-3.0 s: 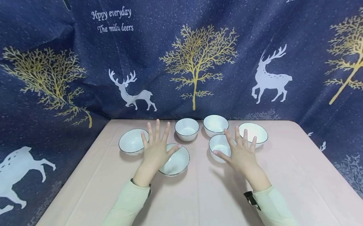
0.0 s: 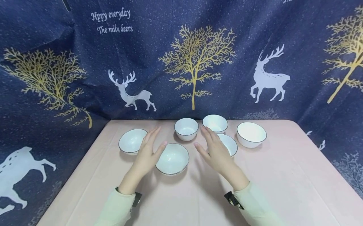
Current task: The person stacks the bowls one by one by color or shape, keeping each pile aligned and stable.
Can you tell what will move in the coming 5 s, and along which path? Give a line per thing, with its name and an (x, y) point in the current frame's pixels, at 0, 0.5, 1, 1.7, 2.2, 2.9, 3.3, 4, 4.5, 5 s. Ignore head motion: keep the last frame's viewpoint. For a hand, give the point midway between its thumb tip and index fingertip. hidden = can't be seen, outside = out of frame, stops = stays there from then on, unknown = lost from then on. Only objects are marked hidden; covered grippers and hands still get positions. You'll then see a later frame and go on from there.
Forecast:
white bowl with dark rim: (172, 159) (172, 159) (172, 159) (172, 159) (172, 159) (172, 159) (172, 160) (178, 159) (181, 160) (181, 159)
left hand: (162, 135) (155, 134) (153, 135) (153, 139) (156, 141) (156, 141) (156, 141) (159, 141) (163, 141) (162, 141)
right hand: (198, 135) (192, 138) (188, 142) (185, 151) (186, 154) (186, 154) (186, 155) (192, 154) (195, 155) (196, 155)

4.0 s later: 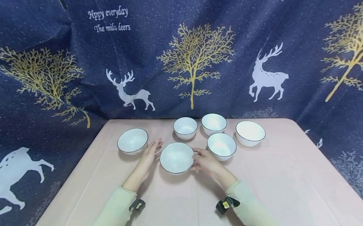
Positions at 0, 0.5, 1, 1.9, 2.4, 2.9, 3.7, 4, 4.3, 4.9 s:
left hand: (158, 140) (162, 141) (161, 140) (153, 134) (132, 123) (114, 122) (109, 132) (114, 137) (120, 139) (119, 144)

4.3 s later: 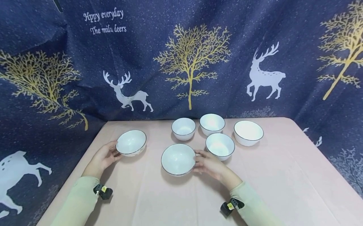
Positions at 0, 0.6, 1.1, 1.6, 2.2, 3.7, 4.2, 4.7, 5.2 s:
white bowl with dark rim: (131, 143) (131, 143) (131, 143) (131, 143) (131, 143) (137, 138) (141, 137) (147, 137) (157, 138)
left hand: (118, 141) (117, 145) (117, 145) (118, 144) (117, 145) (123, 139) (127, 138) (134, 138) (143, 140)

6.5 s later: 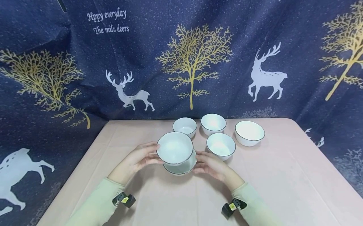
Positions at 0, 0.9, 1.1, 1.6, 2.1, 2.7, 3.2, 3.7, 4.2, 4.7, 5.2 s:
white bowl with dark rim: (175, 148) (178, 152) (178, 152) stops
left hand: (159, 146) (163, 147) (163, 148) (164, 148) (165, 149) (163, 151) (163, 150) (163, 150) (159, 149) (156, 141) (161, 137)
right hand: (194, 155) (194, 155) (194, 156) (194, 157) (194, 156) (195, 155) (195, 155) (195, 155) (196, 157) (199, 159) (207, 156)

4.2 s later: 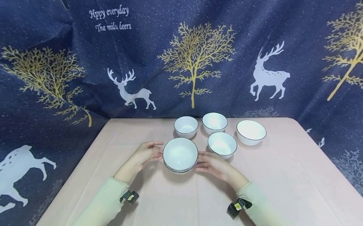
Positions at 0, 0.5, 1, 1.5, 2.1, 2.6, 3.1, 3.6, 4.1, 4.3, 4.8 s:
left hand: (161, 147) (158, 139) (163, 136) (185, 135) (211, 136) (213, 139) (210, 145) (210, 148) stops
right hand: (198, 156) (200, 158) (209, 155) (223, 146) (239, 136) (244, 132) (243, 132) (242, 133) (238, 133) stops

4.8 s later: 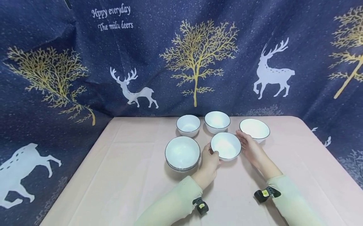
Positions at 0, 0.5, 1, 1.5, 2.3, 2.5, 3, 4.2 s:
small white bowl with dark rim: (226, 146) (229, 151) (227, 157) stops
left hand: (213, 149) (215, 152) (213, 157) (212, 159) (211, 159) (212, 160) (211, 159) (204, 143)
right hand: (241, 132) (242, 132) (243, 132) (243, 134) (241, 134) (240, 134) (239, 136) (236, 147)

